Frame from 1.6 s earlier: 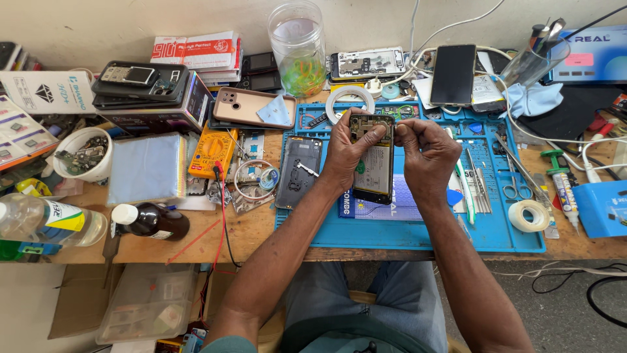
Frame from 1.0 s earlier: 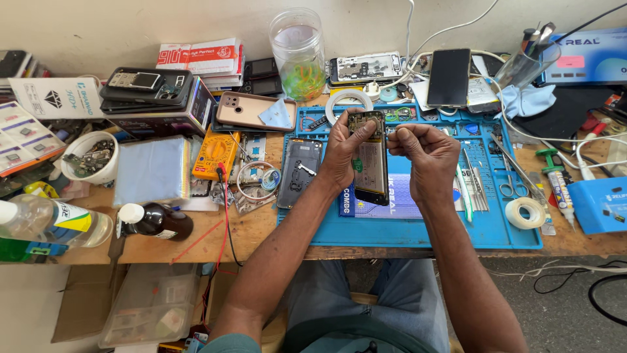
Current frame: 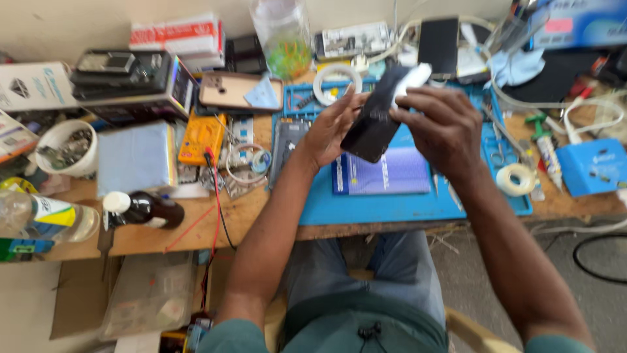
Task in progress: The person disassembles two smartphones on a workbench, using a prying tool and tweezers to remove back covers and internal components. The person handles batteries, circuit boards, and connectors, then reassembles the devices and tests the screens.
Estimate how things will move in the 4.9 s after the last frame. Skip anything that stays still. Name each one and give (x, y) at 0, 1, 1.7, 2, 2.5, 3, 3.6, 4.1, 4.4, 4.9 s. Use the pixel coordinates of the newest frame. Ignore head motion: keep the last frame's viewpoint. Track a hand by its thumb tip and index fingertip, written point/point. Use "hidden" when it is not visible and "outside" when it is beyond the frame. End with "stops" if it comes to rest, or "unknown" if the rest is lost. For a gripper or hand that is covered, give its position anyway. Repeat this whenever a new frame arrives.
black smartphone with open back: (384, 113) (372, 102) (371, 104) (369, 104) (367, 105) (314, 90) (292, 85) (271, 75) (267, 75) (278, 79)
small SIM tray with red card: hidden hidden hidden (385, 143) (385, 143) (370, 139) (299, 153) (293, 124) (290, 128) (290, 130)
left hand: (349, 87)/(380, 88) (376, 114)/(370, 85) (376, 114)/(369, 85) (375, 112)/(369, 86) (372, 110)/(368, 88) (312, 77)/(306, 60) (271, 69)/(258, 54) (251, 65)/(242, 52) (247, 65)/(237, 53) unknown
right hand: (401, 113)/(393, 114) (388, 140)/(391, 125) (390, 146)/(391, 121) (386, 143)/(387, 132) (387, 145)/(384, 137) (384, 139)/(377, 131) (317, 145)/(313, 145) (307, 121)/(308, 121) (305, 126)/(305, 119) (375, 121)/(375, 117)

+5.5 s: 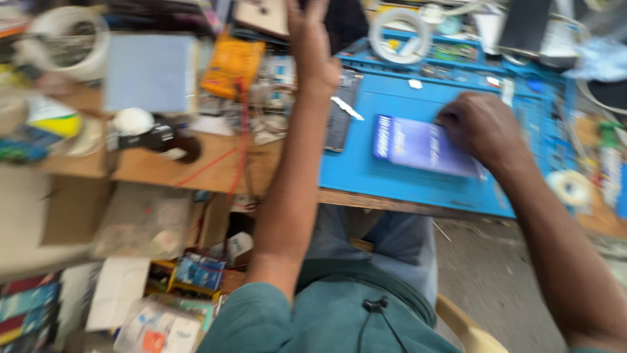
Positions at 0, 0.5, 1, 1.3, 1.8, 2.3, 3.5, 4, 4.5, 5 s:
black smartphone with open back: (343, 20) (339, 5) (342, 5) outside (409, 20) (448, 78) (423, 32) stops
left hand: outside outside outside outside (357, 5)/(395, 3) (427, 47)/(471, 74) (389, 22)/(435, 33) (395, 25)/(446, 33) (391, 29)/(433, 34) (389, 26)/(442, 27)
right hand: (441, 121)/(439, 119) (392, 90)/(397, 88) (365, 54)/(366, 53) (435, 31)/(417, 26) (445, 43)/(448, 20) (487, 25)/outside (429, 122)/(422, 80) (469, 86)/(470, 45) (434, 95)/(436, 61) (453, 97)/(442, 70)

